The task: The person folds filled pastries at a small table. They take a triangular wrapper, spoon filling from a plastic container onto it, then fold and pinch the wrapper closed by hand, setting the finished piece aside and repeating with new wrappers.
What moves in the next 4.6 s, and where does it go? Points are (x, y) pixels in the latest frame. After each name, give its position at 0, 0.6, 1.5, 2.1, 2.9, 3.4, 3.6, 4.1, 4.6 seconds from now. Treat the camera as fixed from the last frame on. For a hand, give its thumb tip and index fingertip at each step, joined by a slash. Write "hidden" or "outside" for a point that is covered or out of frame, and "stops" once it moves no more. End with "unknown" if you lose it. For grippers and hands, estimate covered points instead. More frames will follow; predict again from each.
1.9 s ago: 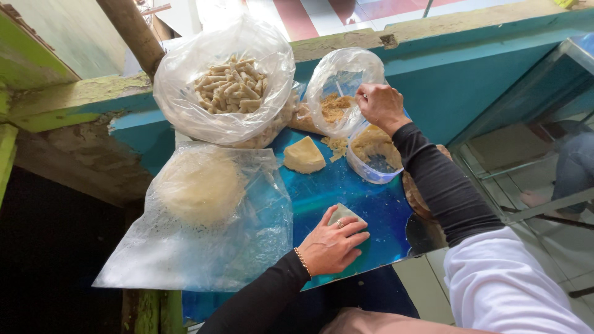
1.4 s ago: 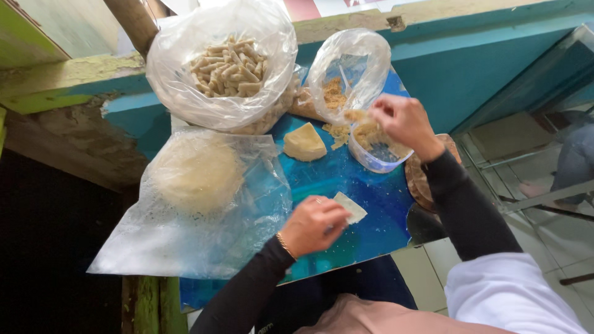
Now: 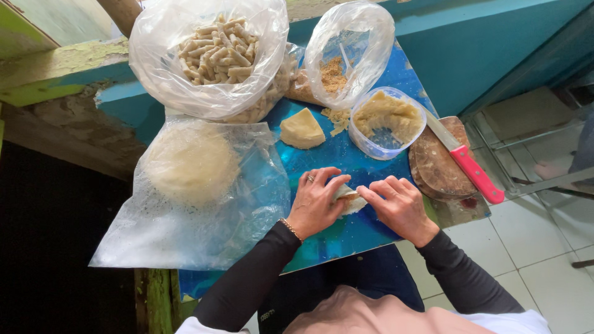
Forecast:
small plastic spoon: (349, 193) (358, 190) (355, 119) (352, 69) stops
triangular pastry wrapper: (349, 201) (346, 201) (350, 202) (343, 201) (341, 200) (340, 196) (342, 195) (341, 192) (342, 189)
left hand: (344, 202)/(349, 177) (338, 202)/(341, 179) (329, 217)/(333, 210) (327, 209)/(320, 208) (337, 214)/(336, 210) (335, 202)/(333, 199) (336, 198)/(332, 195) stops
right hand: (375, 199)/(359, 188) (372, 187)/(370, 183) (353, 71)/(355, 74) (362, 204)/(366, 201) (351, 220)/(349, 202) (345, 199)/(347, 191) (349, 203)/(346, 196) (346, 194)/(348, 186) (345, 195)/(347, 190)

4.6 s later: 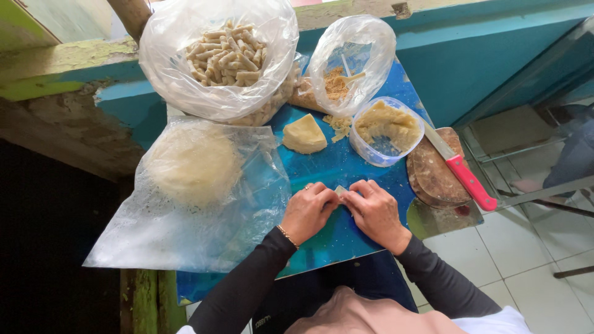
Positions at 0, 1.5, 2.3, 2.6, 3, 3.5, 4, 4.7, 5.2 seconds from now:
triangular pastry wrapper: (341, 195) (349, 125) hidden hidden hidden hidden hidden hidden hidden
triangular pastry wrapper: hidden hidden hidden hidden (303, 133) (302, 129) (301, 141) (316, 145) (303, 146)
triangular pastry wrapper: hidden hidden hidden hidden hidden (304, 131) (303, 143) (339, 140) (344, 187)
left hand: (336, 203)/(334, 202) (332, 182)/(333, 190) (326, 180)/(323, 185) (321, 174)/(317, 176) (320, 175)/(317, 176) (303, 150)/(304, 141) (297, 136)/(298, 136) (303, 149)/(304, 148) (296, 146)/(295, 137)
right hand: (343, 201)/(345, 196) (360, 135)/(355, 125) (306, 142)/(307, 132) (306, 135)/(308, 130) (309, 126)/(310, 123) (312, 119)/(313, 117) (307, 148)/(309, 138) (352, 137)/(350, 134) (353, 193)/(347, 183)

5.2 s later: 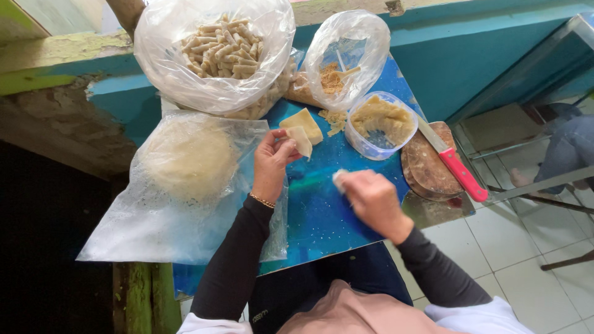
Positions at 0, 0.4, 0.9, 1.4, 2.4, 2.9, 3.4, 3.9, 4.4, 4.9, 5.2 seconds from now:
triangular pastry wrapper: (299, 141) (328, 166) (326, 188) (326, 188) (330, 188) stops
triangular pastry wrapper: (341, 179) (333, 199) stops
left hand: (291, 141)/(291, 133) (319, 162)/(321, 155) (325, 205)/(319, 200) (317, 205)/(318, 198) (317, 203)/(310, 200) (316, 202)/(310, 200) (319, 210)/(317, 207) stops
right hand: (349, 188)/(343, 178) (354, 187)/(353, 171) (337, 199)/(340, 179) (343, 183)/(342, 172) (374, 132)/(385, 125) (353, 189)/(336, 176) (348, 179)/(325, 164) (358, 165)/(340, 150) (387, 173)/(381, 155) (345, 75)/(346, 72) (347, 65)/(344, 69)

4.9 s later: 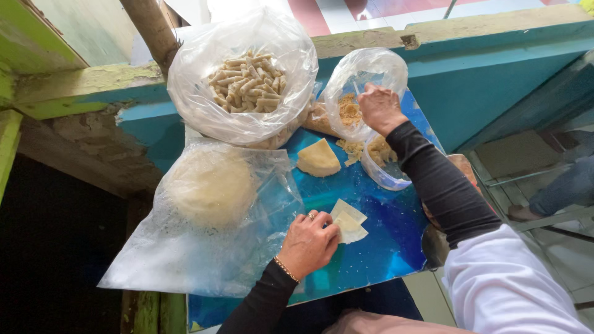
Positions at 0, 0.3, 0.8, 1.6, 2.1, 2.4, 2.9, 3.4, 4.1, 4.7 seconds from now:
small plastic spoon: (361, 106) (358, 106) (367, 147) (351, 221) (356, 220) (363, 208) (362, 100) stops
left hand: (336, 239)/(333, 237) (337, 238)/(334, 235) (324, 216)/(324, 210) (342, 226)/(342, 204) (325, 223)/(324, 214) (326, 239)/(319, 231) (329, 236)/(324, 234) (326, 234)/(322, 233) (336, 248)/(338, 234) (333, 231)/(333, 227)
right hand: (360, 103)/(361, 101) (363, 95)/(359, 98) (389, 147)/(381, 147) (376, 226)/(363, 215) (381, 223)/(368, 213) (384, 204)/(378, 200) (352, 117)/(361, 98) (361, 234)/(364, 232) (351, 245)/(353, 232) (343, 230)/(344, 225)

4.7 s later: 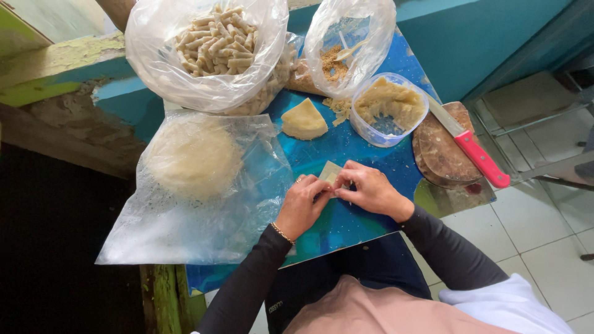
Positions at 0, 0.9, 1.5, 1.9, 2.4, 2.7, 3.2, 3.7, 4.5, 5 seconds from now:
left hand: (329, 195)/(328, 190) (326, 188)/(325, 187) (328, 187)/(326, 183) (326, 182)/(326, 181) (328, 188)/(325, 186) (328, 183)/(325, 182) (326, 179)/(324, 179) (324, 180)/(324, 179) (328, 179)/(331, 180) (330, 181)/(332, 181)
right hand: (338, 193)/(339, 187) (337, 187)/(338, 177) (335, 181)/(339, 178) (339, 182)/(340, 180) (342, 186)/(342, 181) (340, 185)/(342, 180) (342, 188)/(342, 183) (354, 202)/(333, 187) (352, 205)/(332, 190) (353, 207)/(332, 193)

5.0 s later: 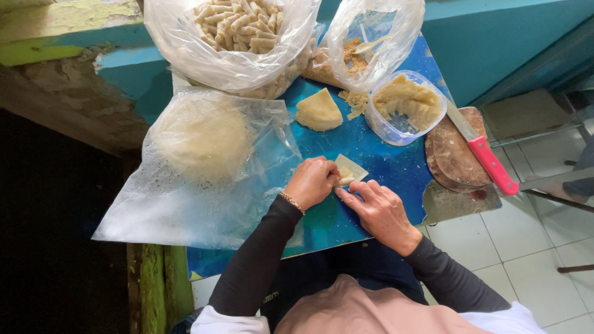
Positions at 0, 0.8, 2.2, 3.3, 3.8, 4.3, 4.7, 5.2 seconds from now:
triangular pastry wrapper: (349, 172) (348, 173) (347, 175) (338, 172) (336, 169) (339, 160) outside hidden
left hand: (333, 176)/(335, 176) (343, 181)/(332, 180) (337, 180)/(334, 176) (335, 192)/(333, 169) (327, 184)/(327, 168) (331, 185)/(325, 167) (336, 183)/(327, 174) (333, 180)/(327, 170)
right hand: (356, 204)/(337, 188) (361, 210)/(337, 189) (363, 200)/(353, 188) (347, 181)/(342, 176) (344, 169)/(339, 166) (343, 162)/(342, 155) outside (415, 85)/(418, 86)

